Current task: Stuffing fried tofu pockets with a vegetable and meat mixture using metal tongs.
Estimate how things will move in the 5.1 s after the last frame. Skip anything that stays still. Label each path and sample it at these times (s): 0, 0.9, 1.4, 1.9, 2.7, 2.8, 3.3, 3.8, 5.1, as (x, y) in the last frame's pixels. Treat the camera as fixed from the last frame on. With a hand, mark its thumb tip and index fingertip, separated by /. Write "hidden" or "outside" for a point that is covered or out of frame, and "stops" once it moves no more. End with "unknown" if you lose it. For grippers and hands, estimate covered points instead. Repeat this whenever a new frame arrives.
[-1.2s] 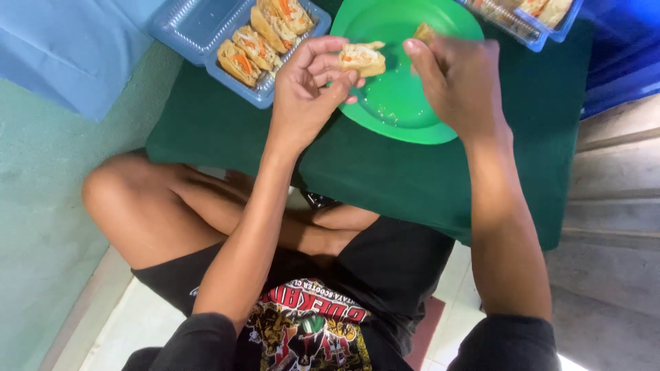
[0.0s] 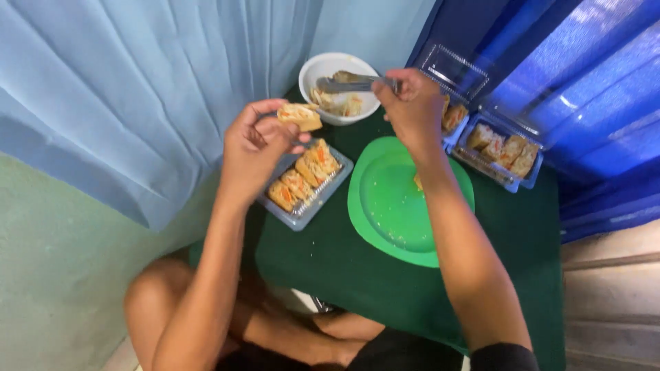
stuffed fried tofu pocket: (299, 116) (307, 87) (309, 90) (306, 92) (307, 91) (307, 90) (305, 93) (306, 93) (306, 87)
metal tongs: (361, 83) (396, 70) (392, 75) (390, 55) (379, 66) (374, 74) (365, 82) (368, 83) (365, 99)
left hand: (294, 128)/(285, 104) (301, 96)/(295, 80) (301, 98)/(298, 82) (298, 100)/(296, 84) (297, 96)/(297, 74) stops
right hand: (374, 90)/(384, 79) (398, 64)/(402, 48) (392, 72)/(399, 53) (399, 47)/(406, 30) (411, 52)/(406, 58) (405, 62)/(397, 74) (388, 70)/(385, 81) (393, 74)/(390, 83) (419, 125)/(414, 125)

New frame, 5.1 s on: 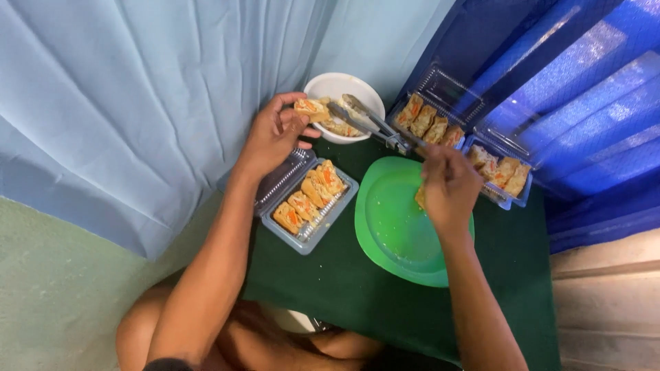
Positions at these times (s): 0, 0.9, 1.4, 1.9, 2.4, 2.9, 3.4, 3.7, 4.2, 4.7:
stuffed fried tofu pocket: (312, 109) (292, 149) (285, 162) (296, 164) stops
left hand: (306, 117)/(303, 96) (284, 157)/(288, 132) (278, 169)/(285, 141) (287, 171)/(295, 147) stops
right hand: (432, 151)/(425, 150) (392, 200)/(384, 196) (389, 201)/(393, 218) (391, 197)/(397, 210) (399, 193)/(395, 193) (441, 184)/(431, 191) (430, 193)/(433, 191) (418, 201)/(426, 194) (413, 204)/(425, 183) (436, 187)/(432, 184)

